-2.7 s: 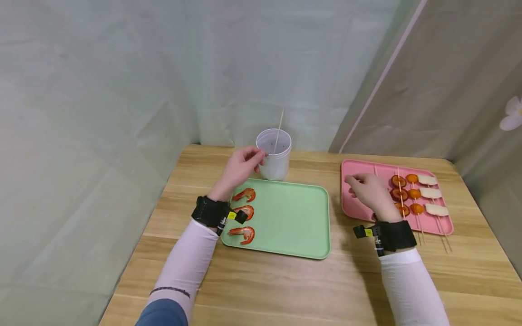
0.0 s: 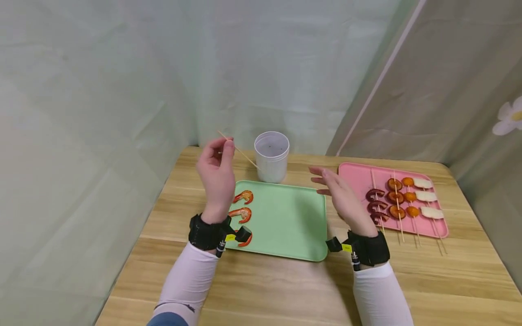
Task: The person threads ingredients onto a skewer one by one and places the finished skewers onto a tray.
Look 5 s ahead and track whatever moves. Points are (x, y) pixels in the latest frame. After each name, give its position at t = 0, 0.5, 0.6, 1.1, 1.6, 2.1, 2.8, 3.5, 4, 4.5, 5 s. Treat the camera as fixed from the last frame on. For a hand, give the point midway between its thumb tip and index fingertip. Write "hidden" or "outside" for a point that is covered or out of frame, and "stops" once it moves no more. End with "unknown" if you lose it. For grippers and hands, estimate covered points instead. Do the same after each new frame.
wooden skewer: (240, 151) (267, 179) (269, 182) (274, 183) (293, 168) (293, 170) (295, 168) (303, 162) (298, 178) (298, 184) (297, 185)
orange shrimp: (247, 240) (247, 240) (247, 240) (247, 240) (247, 240) (247, 240) (248, 238) (258, 170) (256, 157) (261, 159) (263, 158)
left hand: (223, 140) (247, 170) (248, 171) (243, 171) (241, 199) (232, 232) (232, 236) (249, 178) (245, 164) (247, 166) (249, 169)
right hand: (307, 169) (287, 199) (286, 203) (298, 205) (317, 199) (317, 200) (320, 198) (325, 195) (330, 203) (329, 204) (327, 207)

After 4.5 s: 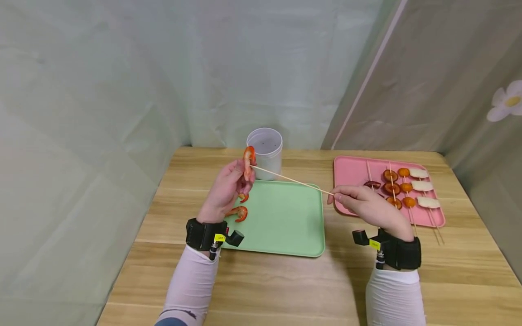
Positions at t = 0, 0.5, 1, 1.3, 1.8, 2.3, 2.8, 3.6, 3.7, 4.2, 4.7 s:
wooden skewer: (292, 180) (291, 181) (286, 182) (264, 176) (263, 178) (262, 179) (270, 169) (284, 163) stops
orange shrimp: (250, 157) (252, 156) (255, 158) (288, 176) (295, 180) (295, 181) (302, 175) (313, 171) stops
left hand: (239, 164) (241, 167) (241, 171) (272, 190) (281, 193) (283, 193) (275, 186) (231, 195) (230, 200) (230, 214) (229, 218)
right hand: (325, 200) (322, 202) (312, 204) (295, 202) (292, 201) (293, 201) (301, 196) (312, 193) stops

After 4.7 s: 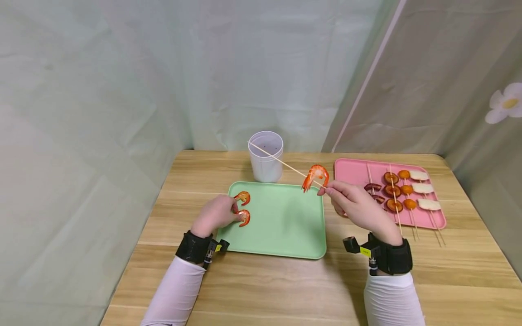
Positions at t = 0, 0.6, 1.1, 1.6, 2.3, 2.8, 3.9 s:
wooden skewer: (288, 166) (288, 167) (286, 169) (277, 187) (279, 189) (278, 190) (262, 194)
orange shrimp: (316, 173) (316, 175) (314, 175) (308, 186) (307, 188) (309, 189) (290, 191)
orange shrimp: (244, 216) (248, 218) (248, 181) (231, 169) (236, 172) (239, 174) (270, 186)
left hand: (231, 220) (233, 218) (236, 189) (222, 179) (226, 184) (231, 186) (257, 200)
right hand: (315, 195) (315, 195) (314, 196) (312, 205) (311, 207) (313, 206) (293, 211)

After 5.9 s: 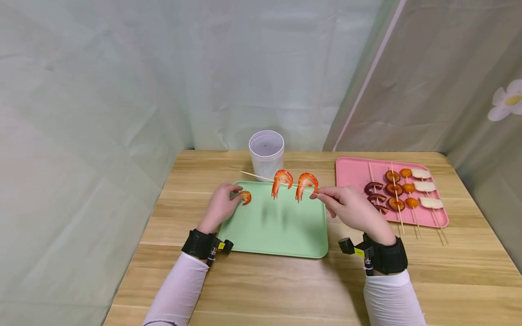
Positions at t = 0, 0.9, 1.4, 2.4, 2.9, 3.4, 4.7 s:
wooden skewer: (280, 183) (280, 185) (280, 185) (276, 186) (276, 186) (268, 187) (347, 168)
orange shrimp: (306, 182) (306, 182) (306, 182) (304, 185) (304, 184) (296, 185) (366, 179)
orange shrimp: (281, 177) (281, 179) (282, 179) (278, 182) (279, 182) (271, 182) (348, 165)
darker orange shrimp: (245, 197) (244, 199) (238, 184) (234, 170) (240, 169) (247, 171) (340, 152)
left hand: (234, 193) (232, 197) (227, 185) (222, 179) (226, 182) (233, 188) (245, 180)
right hand: (307, 199) (307, 199) (307, 199) (306, 201) (305, 202) (297, 204) (358, 193)

